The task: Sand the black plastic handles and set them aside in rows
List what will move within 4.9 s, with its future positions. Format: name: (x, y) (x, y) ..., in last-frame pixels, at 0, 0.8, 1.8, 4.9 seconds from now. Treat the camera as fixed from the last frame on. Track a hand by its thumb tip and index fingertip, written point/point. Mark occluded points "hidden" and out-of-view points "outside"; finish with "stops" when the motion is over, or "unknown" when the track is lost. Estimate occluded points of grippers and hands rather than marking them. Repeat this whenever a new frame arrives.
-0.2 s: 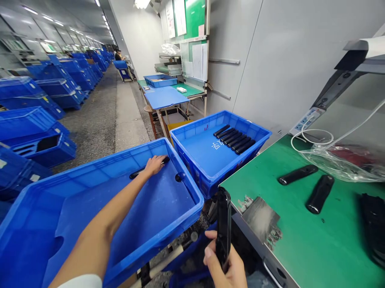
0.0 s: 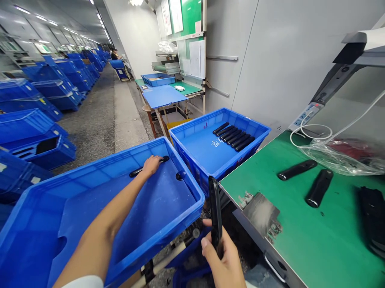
long glossy black handle: (149, 166) (158, 170) stops
long glossy black handle: (215, 216) (274, 216) hidden (209, 228)
left hand: (165, 163)/(163, 159) (266, 257)/(296, 228) unknown
right hand: (204, 234)/(205, 222) (290, 178)/(267, 199) unknown

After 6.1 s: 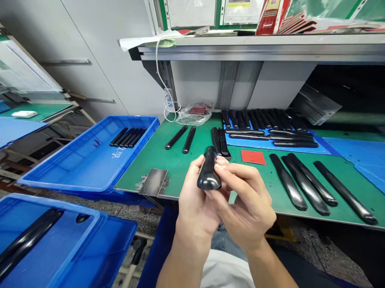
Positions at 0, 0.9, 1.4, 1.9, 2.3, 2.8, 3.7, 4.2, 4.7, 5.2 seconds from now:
red and grey sanding pad: (253, 157) (262, 167) (260, 172) (258, 180) (255, 188) (270, 197) (261, 189) (262, 200) (254, 171) (249, 152)
pair of black handle shells: (209, 169) (199, 169) (202, 169) (206, 173) (207, 177) (209, 173) (214, 175) (204, 174) (206, 178) (208, 182)
left hand: (207, 156)/(217, 154) (195, 155)/(196, 158) (198, 154)/(199, 158) (201, 157)/(202, 161) (204, 157)/(203, 162) (199, 150)/(208, 159) (199, 160)/(212, 160) (195, 158)/(202, 158) unknown
right hand: (209, 183)/(216, 168) (277, 164)/(254, 146) unknown

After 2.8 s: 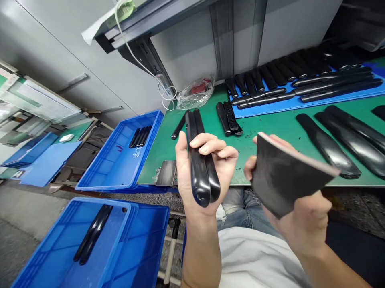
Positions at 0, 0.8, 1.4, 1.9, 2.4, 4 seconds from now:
red and grey sanding pad: (288, 174) (273, 166) (277, 181) (264, 143) (256, 119) (267, 206)
pair of black handle shells: (202, 158) (217, 158) (207, 159) (208, 164) (209, 168) (217, 156)
left hand: (187, 134)/(194, 143) (195, 145)/(207, 142) (190, 144)/(196, 142) unknown
right hand: (287, 196)/(268, 144) (237, 178)/(252, 146) (248, 185)/(252, 144) unknown

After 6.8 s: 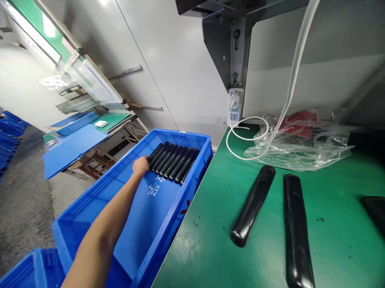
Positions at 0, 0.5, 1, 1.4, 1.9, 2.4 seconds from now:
black plastic handle: (254, 205) (254, 205) (248, 197) (279, 239) outside outside
black plastic handle: (298, 230) (298, 230) (298, 230) (298, 230) (356, 279) hidden
left hand: (153, 159)/(149, 156) (197, 157)/(200, 148) (264, 206)/(258, 194) (324, 257)/(295, 228) outside unknown

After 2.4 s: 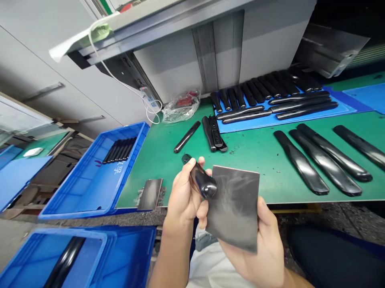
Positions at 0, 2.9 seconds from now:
red and grey sanding pad: (233, 206) (213, 205)
black plastic handle: (200, 177) (183, 187)
left hand: (194, 157)/(199, 159) (173, 157)/(172, 166)
right hand: (257, 189)/(223, 187) (231, 198)/(203, 198)

